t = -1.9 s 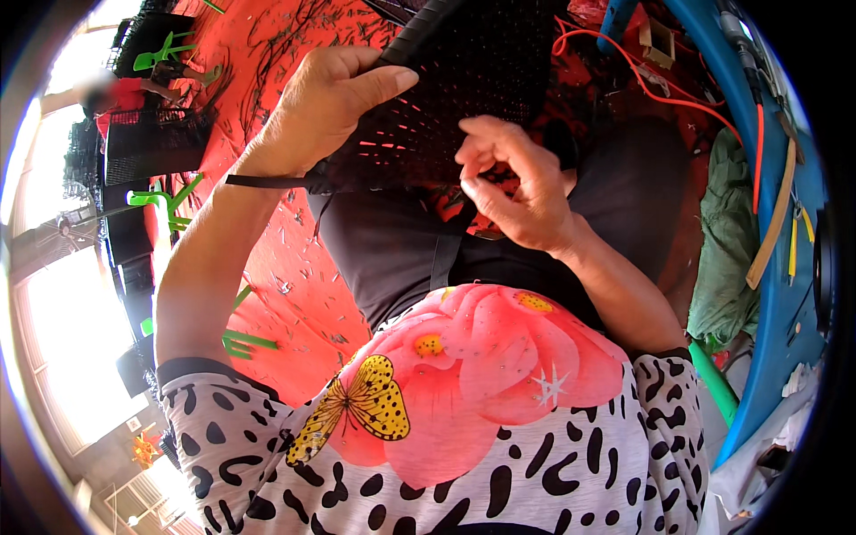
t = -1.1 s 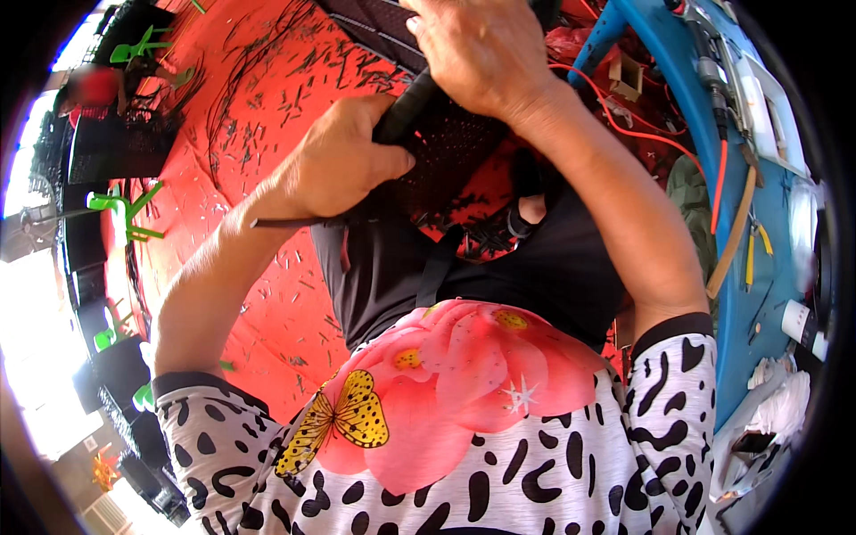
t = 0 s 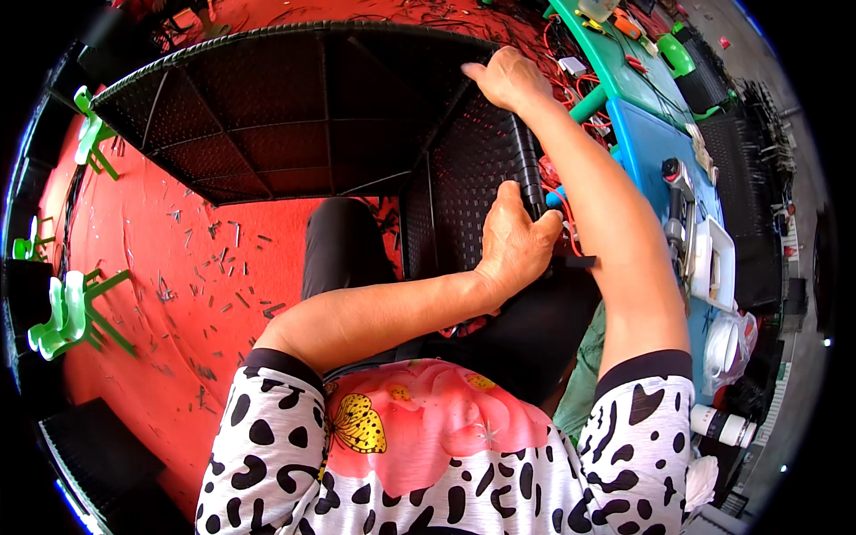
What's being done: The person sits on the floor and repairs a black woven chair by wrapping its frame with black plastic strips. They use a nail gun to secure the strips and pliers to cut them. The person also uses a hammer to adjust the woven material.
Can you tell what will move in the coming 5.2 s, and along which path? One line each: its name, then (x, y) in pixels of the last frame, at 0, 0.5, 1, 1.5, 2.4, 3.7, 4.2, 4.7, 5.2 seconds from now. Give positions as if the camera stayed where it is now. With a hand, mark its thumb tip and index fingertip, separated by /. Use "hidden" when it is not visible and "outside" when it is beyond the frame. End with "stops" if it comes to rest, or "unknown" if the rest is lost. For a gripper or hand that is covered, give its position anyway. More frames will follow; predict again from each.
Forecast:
black woven chair: (361, 127) (370, 157) (420, 210) (424, 229) (413, 169) (346, 159) (334, 171) (327, 187) (324, 200)
yellow-handled cutting pliers: (675, 352) (675, 352) (675, 352) (675, 352) (675, 352) (699, 352) (611, 358) (549, 346) (564, 324)
left hand: (551, 218)/(523, 213) (349, 48)/(301, 36) (347, 164)/(288, 147) (313, 228)/(253, 214) (425, 79)/(371, 48) (340, 108)/(331, 65) (504, 220)/(506, 197) (531, 229)/(517, 220) (549, 234)/(554, 233)
right hand: (464, 66)/(504, 60) (503, 91)/(523, 85) (549, 188)/(554, 179) (535, 220)/(560, 237) (569, 255)/(575, 253) (712, 372)/(680, 336) (609, 396)/(580, 329) (532, 373)/(563, 320) (551, 332)/(590, 326)

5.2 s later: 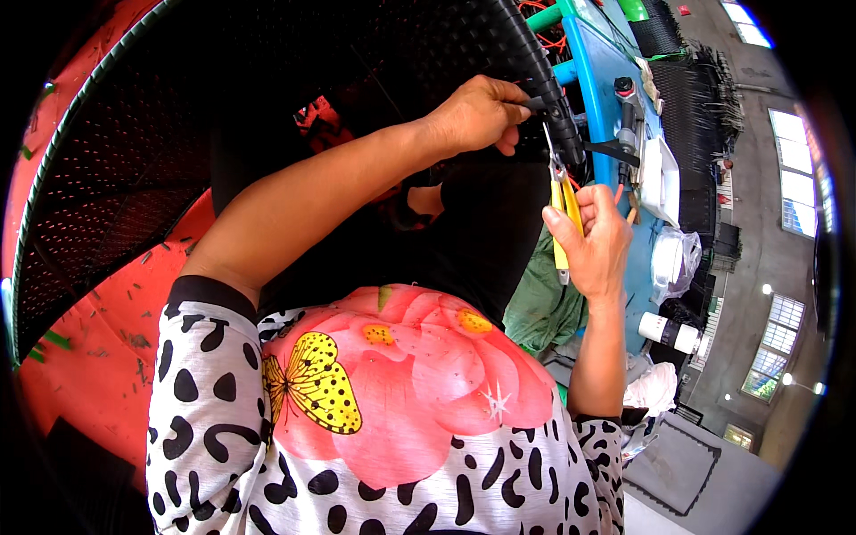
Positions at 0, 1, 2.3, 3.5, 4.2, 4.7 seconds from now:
black woven chair: (254, 94) (259, 84) (281, 67) (281, 67) (308, 35) (318, 45)
yellow-handled cutting pliers: (562, 198) (557, 172) (550, 183) (630, 279) stops
left hand: (528, 111)/(530, 114) (532, 98)/(537, 112) (510, 149)/(502, 158) (539, 251)/(550, 213) (274, 41)/outside outside
right hand: (542, 211)/(576, 209) (542, 168)/(577, 195) (540, 175)/(548, 190) (554, 233)/(558, 235) (562, 163)/(560, 104) (553, 170)/(566, 141)

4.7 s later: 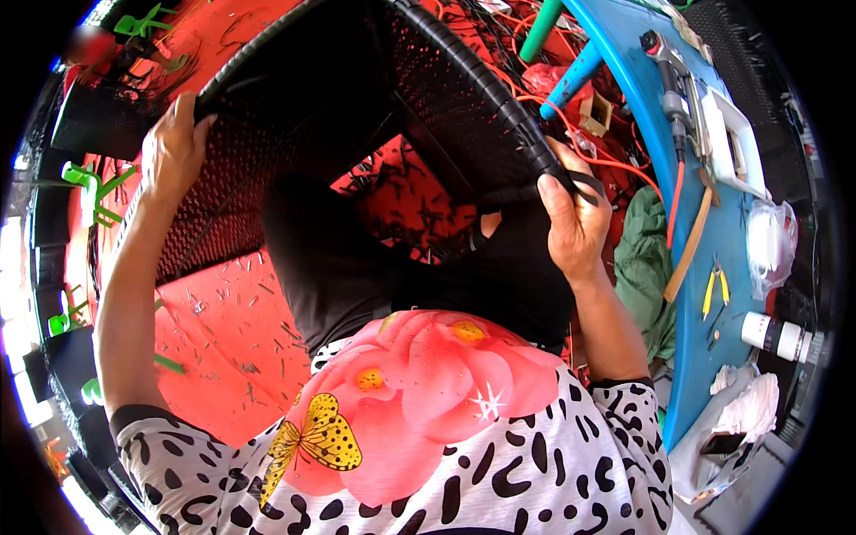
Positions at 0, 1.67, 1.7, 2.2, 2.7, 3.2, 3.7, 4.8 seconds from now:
black woven chair: (341, 107) (268, 102) (249, 116) (182, 206) (293, 135) (402, 123) (398, 129) (396, 131)
left hand: (207, 113)/(194, 99) outside outside (22, 305)/(28, 298) (107, 256)/(113, 253) (188, 156)/(198, 167) (181, 161)/(185, 168) (181, 165)/(189, 172)
right hand: (536, 176)/(545, 136) (449, 151)/(459, 162) (443, 157)/(453, 167) (376, 128)/(385, 141) (498, 30)/(492, 50) (625, 138)/(599, 142) (598, 161)/(585, 171) (601, 151)/(581, 146)

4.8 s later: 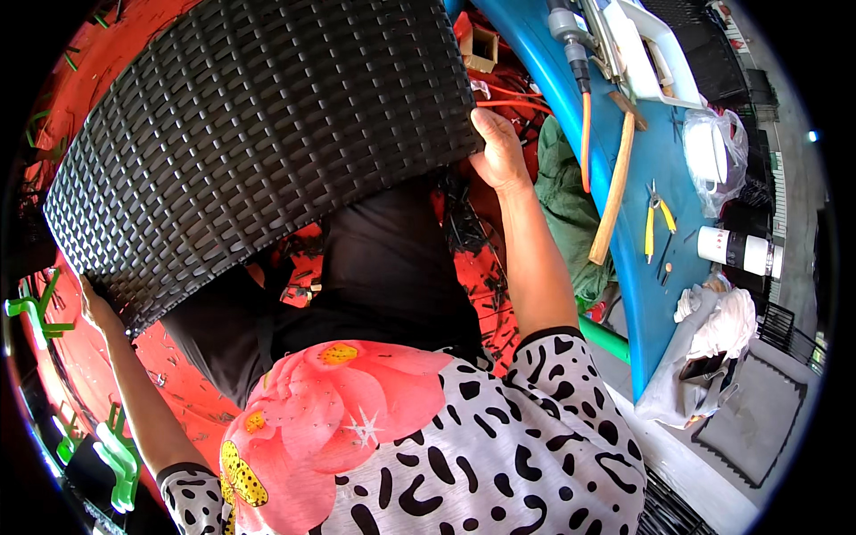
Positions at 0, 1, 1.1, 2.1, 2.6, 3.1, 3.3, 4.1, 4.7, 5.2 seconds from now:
black woven chair: (267, 140) (257, 129) (255, 131) (252, 123) (260, 117) (264, 118) (266, 118) (260, 118) (259, 122) (256, 126)
right hand: (479, 110)/(453, 109) outside/(435, 16) outside/(436, 16) outside outside outside outside outside outside outside

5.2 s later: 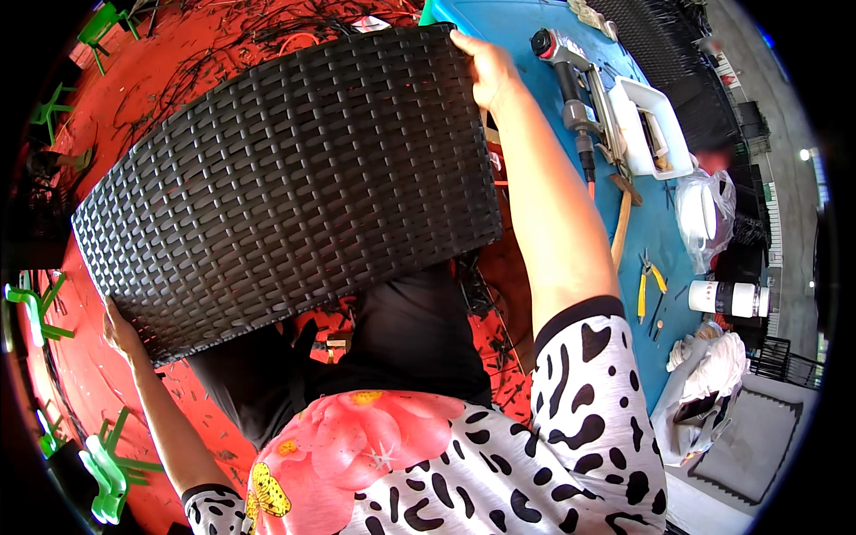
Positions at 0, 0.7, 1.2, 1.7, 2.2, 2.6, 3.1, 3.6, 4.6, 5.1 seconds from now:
black woven chair: (297, 194) (297, 188) (298, 187) (303, 183) (303, 183) (280, 187) (282, 178) (283, 183) stops
metal weaving tool with pink cloth: hidden hidden hidden hidden hidden hidden hidden hidden (636, 170) (559, 129)
left hand: (106, 299)/(116, 303) (104, 299)/(118, 305) (103, 302)/(110, 304) (104, 303)/(109, 303) (100, 301)/(107, 302) (99, 294)/(101, 290) (101, 292)/(107, 292) (100, 290)/(107, 293) (104, 296)/(114, 299) (88, 266)/(72, 257)
right hand: (448, 32)/(438, 39) (468, 19)/(446, 43) (460, 40)/(454, 36) (456, 42)/(448, 43) (445, 49)/(441, 62) (587, 154)/(592, 149) (636, 276)/(651, 263) (636, 235)/(648, 227) (634, 180)/(638, 186) (543, 148)/(531, 156)

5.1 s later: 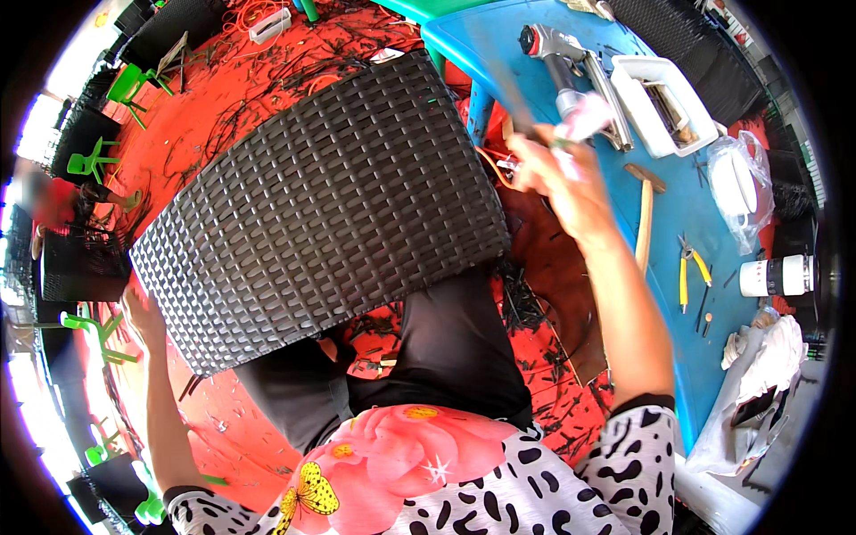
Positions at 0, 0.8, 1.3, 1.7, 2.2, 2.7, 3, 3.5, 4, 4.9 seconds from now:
black woven chair: (321, 221) (376, 194) (374, 200) (373, 200) (380, 200) (380, 197) (381, 196) (381, 195) (388, 191) (379, 190)
metal weaving tool with pink cloth: (538, 123) (474, 108) (477, 101) (461, 108) (488, 90) (476, 119) (475, 107) (478, 134) (463, 116) (499, 102)
left hand: (148, 294)/(133, 286) (407, 59)/(401, 65) (416, 63)/(401, 70) (419, 62)/(400, 72) (418, 63)/(415, 52) (413, 66)/(418, 51) (411, 67)/(417, 53) (412, 65)/(418, 51) (414, 59)/(421, 48) (401, 67)/(415, 52)
right hand: (523, 146)/(518, 157) (483, 130)/(480, 107) (489, 120)/(487, 107) (477, 132)/(473, 108) (500, 102)/(490, 99) (482, 134)/(477, 120) (484, 119)/(475, 125) (479, 140)/(467, 143) (467, 129)/(462, 109) (513, 95)/(493, 89)

